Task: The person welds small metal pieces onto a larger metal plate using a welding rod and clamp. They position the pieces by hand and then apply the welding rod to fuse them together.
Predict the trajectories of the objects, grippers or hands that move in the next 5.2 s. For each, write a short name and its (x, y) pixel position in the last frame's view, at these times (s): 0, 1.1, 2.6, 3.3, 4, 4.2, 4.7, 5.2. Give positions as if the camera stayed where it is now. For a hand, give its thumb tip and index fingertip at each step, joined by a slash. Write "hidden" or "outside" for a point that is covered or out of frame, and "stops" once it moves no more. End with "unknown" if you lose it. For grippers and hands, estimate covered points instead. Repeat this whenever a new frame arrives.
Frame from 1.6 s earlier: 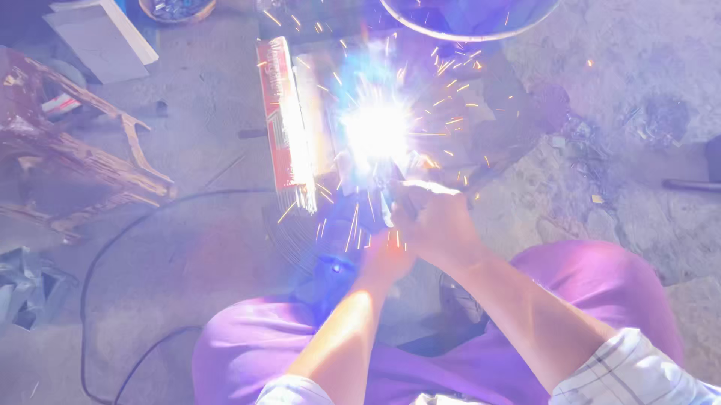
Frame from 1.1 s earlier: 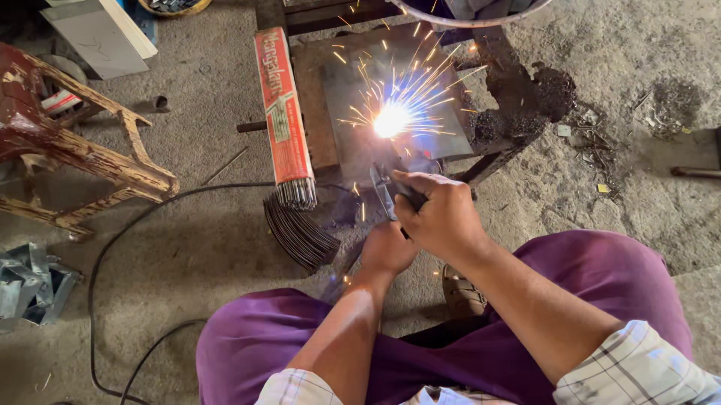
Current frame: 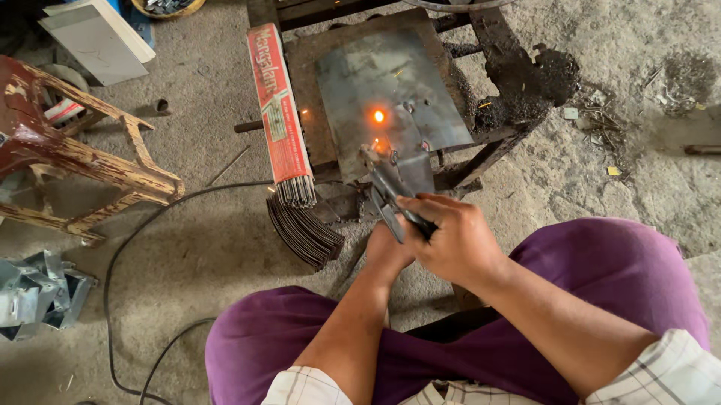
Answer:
black electrode holder with cable: (397, 197) (407, 195) (407, 190) (408, 186) (466, 160) (465, 156) (466, 165) (461, 164)
left hand: (425, 224)/(417, 224) (422, 217)/(420, 215) (422, 218)/(415, 216) (426, 219)/(411, 229) (428, 227)/(408, 234) (430, 228)/(408, 237) (430, 229)/(409, 228) (430, 228)/(410, 228)
right hand: (403, 222)/(401, 198) (413, 213)/(408, 188) (414, 211)/(411, 186) (418, 201)/(413, 179) (455, 190)/(472, 151) (452, 185)/(471, 152) (448, 183)/(466, 147) (448, 190)/(465, 151)

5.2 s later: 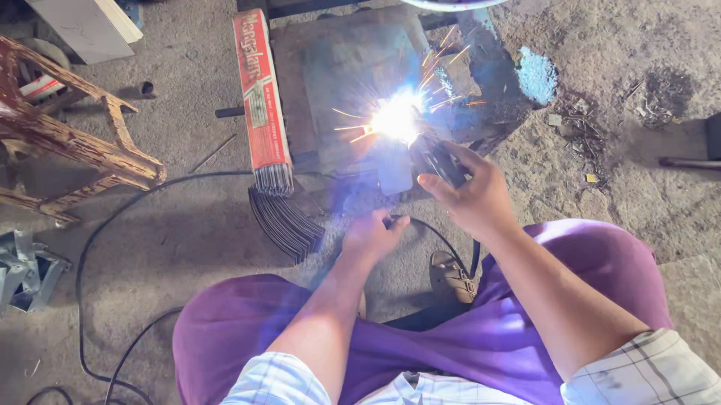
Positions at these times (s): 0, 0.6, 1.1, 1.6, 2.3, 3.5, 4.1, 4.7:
black electrode holder with cable: (436, 155) (437, 158) (432, 155) (432, 154) (657, 115) hidden hidden (606, 54)
long welding rod: hidden hidden hidden hidden hidden hidden (320, 206) (568, 230)
left hand: (409, 220)/(391, 220) (406, 219)/(385, 216) (407, 218)/(389, 224) (406, 219)/(387, 228) (280, 172)/(268, 181) (294, 172)/(293, 166) (309, 198)/(308, 191) (529, 278)/(506, 223)
right hand: (422, 181)/(440, 143) (420, 184)/(439, 139) (420, 183)/(437, 145) (420, 184)/(441, 143) outside/(693, 59) (460, 169)/(460, 172) (452, 154)/(454, 157) (545, 80)/(551, 81)

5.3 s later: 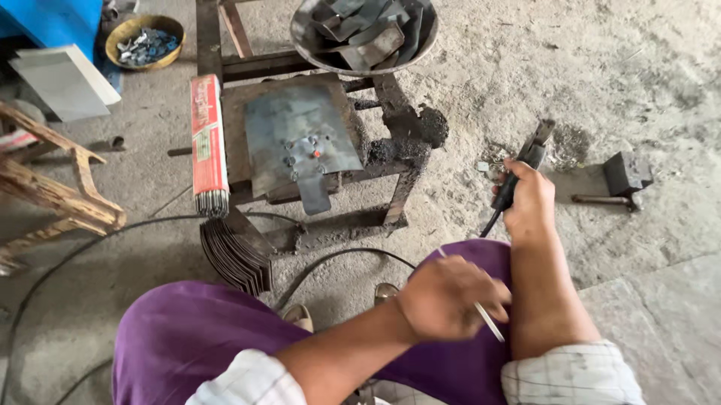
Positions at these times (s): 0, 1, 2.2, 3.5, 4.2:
black electrode holder with cable: (525, 163) (499, 145) (499, 148) (447, 170) (498, 166)
long welding rod: (475, 304) (410, 154) (357, 139) (297, 153) hidden
left hand: (499, 304)/(500, 293) (426, 128)/(444, 158) (345, 163)/(350, 150) (260, 156)/(243, 151) (273, 185)/(282, 195)
right hand: (507, 163)/(510, 161) (504, 175)/(512, 161) (478, 174)/(486, 162) (438, 194)/(431, 183) (502, 163)/(493, 155)

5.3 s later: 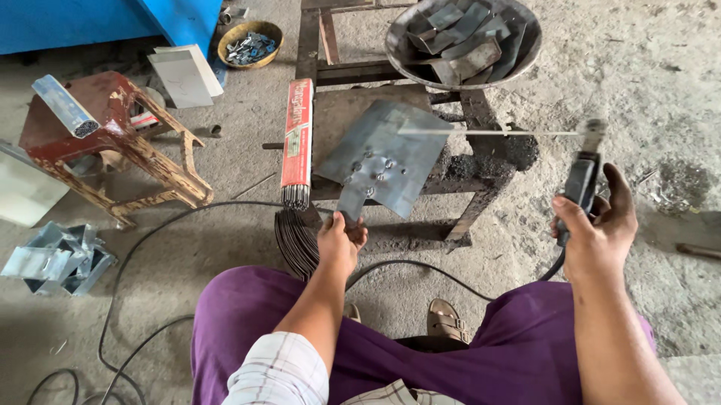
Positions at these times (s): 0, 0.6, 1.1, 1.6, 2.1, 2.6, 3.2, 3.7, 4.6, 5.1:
black electrode holder with cable: (581, 180) (578, 177) (642, 191) (631, 203) (616, 176) (591, 207) (616, 172) (606, 165) (583, 161) (568, 160)
curved steel plate with welded tab: (385, 155) (394, 156) (408, 169) (399, 167) (394, 167) (389, 166) (396, 169) (394, 167) stops
long welding rod: (491, 133) (492, 129) (574, 120) (577, 134) (573, 131) (565, 133) (556, 136) (495, 126) (492, 135) (503, 123)
left hand: (337, 212)/(347, 214) (326, 202)/(340, 206) (327, 201)/(327, 198) (334, 210)/(338, 210) (332, 211)/(334, 212) (320, 206)/(319, 207) (320, 211)/(321, 211) (317, 213)/(321, 212) stops
right hand: (562, 201)/(609, 170) (544, 205)/(595, 172) (594, 200)/(640, 186) (608, 194)/(609, 203) (594, 175)/(611, 173) (603, 181)/(597, 190) (591, 178)/(613, 167) (592, 185)/(605, 173) (568, 184)/(587, 149) (553, 185)/(566, 147)

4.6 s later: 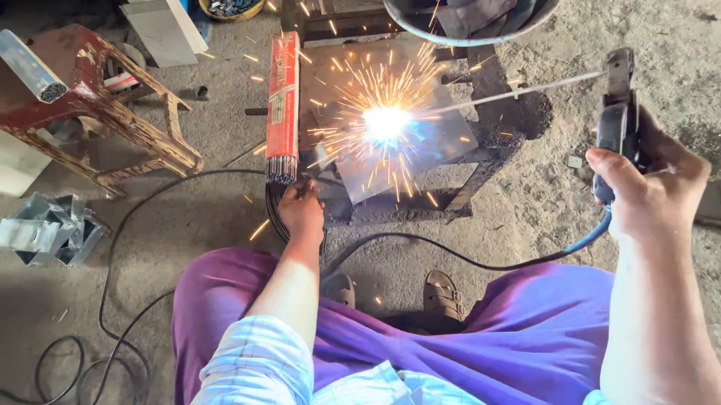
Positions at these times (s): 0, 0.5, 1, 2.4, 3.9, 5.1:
black electrode holder with cable: (616, 126) (603, 128) (595, 121) (593, 122) (590, 124) outside
curved steel plate with welded tab: (394, 137) (390, 131) (390, 132) (393, 136) (397, 136) (423, 97)
long welding rod: (507, 96) (522, 81) (503, 89) (495, 92) (497, 95) hidden
left hand: (313, 183)/(310, 184) (311, 180)/(313, 182) (314, 182)/(314, 180) (313, 177)/(313, 183) (315, 175)/(315, 178) (364, 91)/(375, 114)
right hand: (595, 154)/(622, 110) (577, 157)/(597, 110) (579, 150)/(598, 106) (575, 152)/(591, 107) (577, 155)/(592, 115) (673, 333)/(688, 337)

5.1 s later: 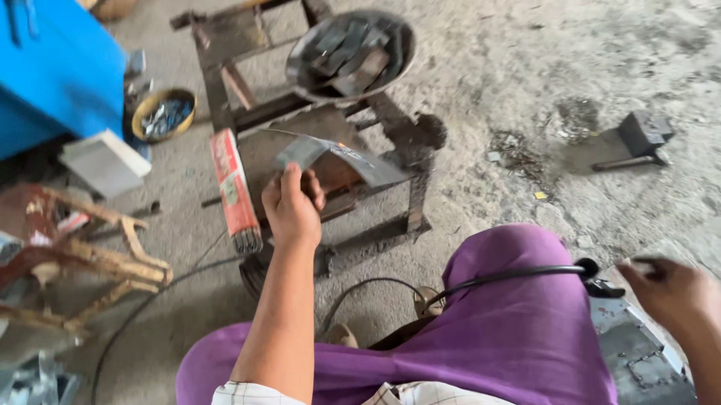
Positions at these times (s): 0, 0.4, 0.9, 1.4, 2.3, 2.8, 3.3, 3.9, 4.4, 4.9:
curved steel plate with welded tab: (338, 155) (464, 158) outside (680, 342) (605, 364) hidden hidden hidden hidden hidden
plain curved steel plate: hidden hidden hidden hidden hidden hidden hidden (283, 315) (289, 331) (276, 342)
left hand: (291, 166)/(306, 179) (324, 109)/(332, 138) (351, 106)/(377, 146) (278, 191)/(291, 209) (285, 221)/(290, 236) (299, 240)/(301, 254) (306, 284)/(301, 294) (283, 322)/(276, 337) (291, 340)/(275, 363) (273, 346)/(270, 353)
right hand: (619, 272)/(634, 271) (590, 194)/(539, 209) outside (716, 346)/(689, 337) (589, 375)/(548, 356) (635, 265)/(618, 268) (409, 207)/(407, 205) (383, 302)/(376, 282) (384, 300)/(381, 279) (381, 300)/(373, 283)

